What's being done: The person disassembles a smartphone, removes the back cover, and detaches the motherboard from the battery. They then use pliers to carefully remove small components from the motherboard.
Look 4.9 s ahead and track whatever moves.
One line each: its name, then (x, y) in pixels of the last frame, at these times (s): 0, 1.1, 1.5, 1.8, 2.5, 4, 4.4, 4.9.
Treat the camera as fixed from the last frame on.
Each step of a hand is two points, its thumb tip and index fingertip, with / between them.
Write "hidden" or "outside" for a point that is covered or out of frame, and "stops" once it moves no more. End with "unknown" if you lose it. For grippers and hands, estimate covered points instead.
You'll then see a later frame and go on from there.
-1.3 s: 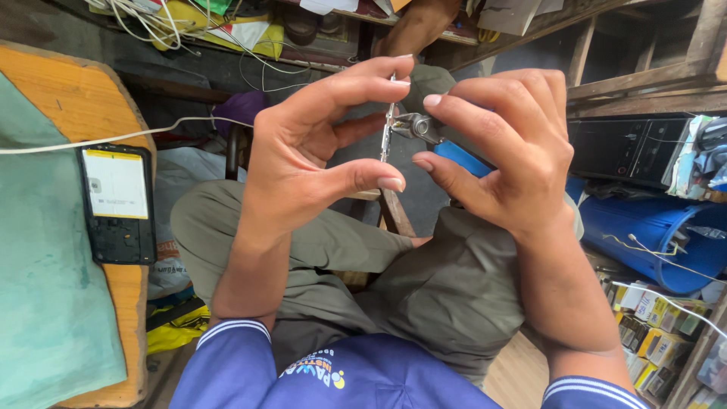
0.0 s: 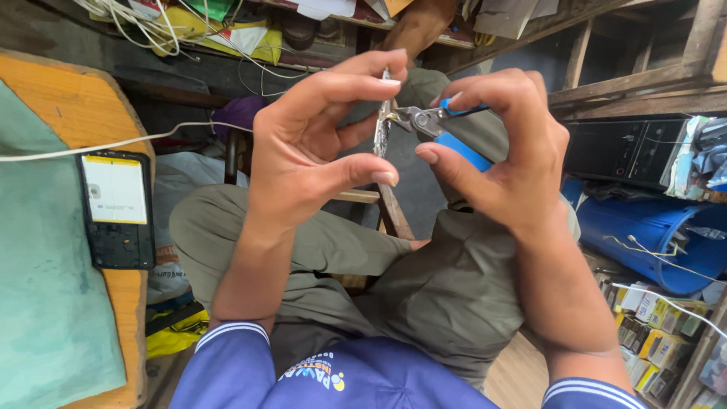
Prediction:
smartphone motherboard: (384, 116) (379, 148) (382, 142) (387, 124) (385, 126) (381, 145) (384, 124) (382, 116)
blue-handled pliers: (441, 127) (429, 157) (429, 150) (438, 135) (439, 136) (436, 153) (440, 136) (438, 131)
left hand: (395, 178)/(387, 94) (361, 197)/(385, 126) (369, 190)/(385, 116) (387, 182)/(388, 105) (385, 186)/(385, 107) (368, 192)/(386, 115) (390, 192)/(390, 102) (407, 184)/(396, 95)
right hand: (419, 147)/(467, 102) (437, 162)/(428, 150) (438, 155)/(439, 140) (411, 149)/(445, 105) (415, 153)/(446, 100) (447, 153)/(432, 144) (420, 153)/(442, 103) (422, 147)/(442, 103)

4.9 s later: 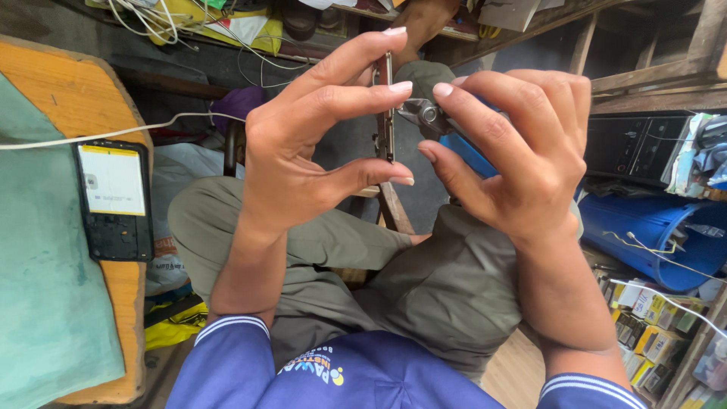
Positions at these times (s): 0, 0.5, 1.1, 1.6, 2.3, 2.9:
smartphone motherboard: (385, 109) (384, 121) (385, 128) (385, 120) (370, 135) (360, 108)
blue-handled pliers: (443, 125) (442, 125) (454, 131) (438, 134) (425, 154) (423, 121)
left hand: (409, 180)/(400, 87) (398, 178)/(397, 75) (390, 190)/(389, 72) (391, 188)/(385, 80) (346, 177)/(380, 89) (351, 105)/(364, 74)
right hand: (426, 142)/(448, 96) (432, 137)/(443, 104) (428, 150)/(451, 101) (416, 147)/(430, 105) (458, 124)/(418, 148) (434, 130)/(426, 110)

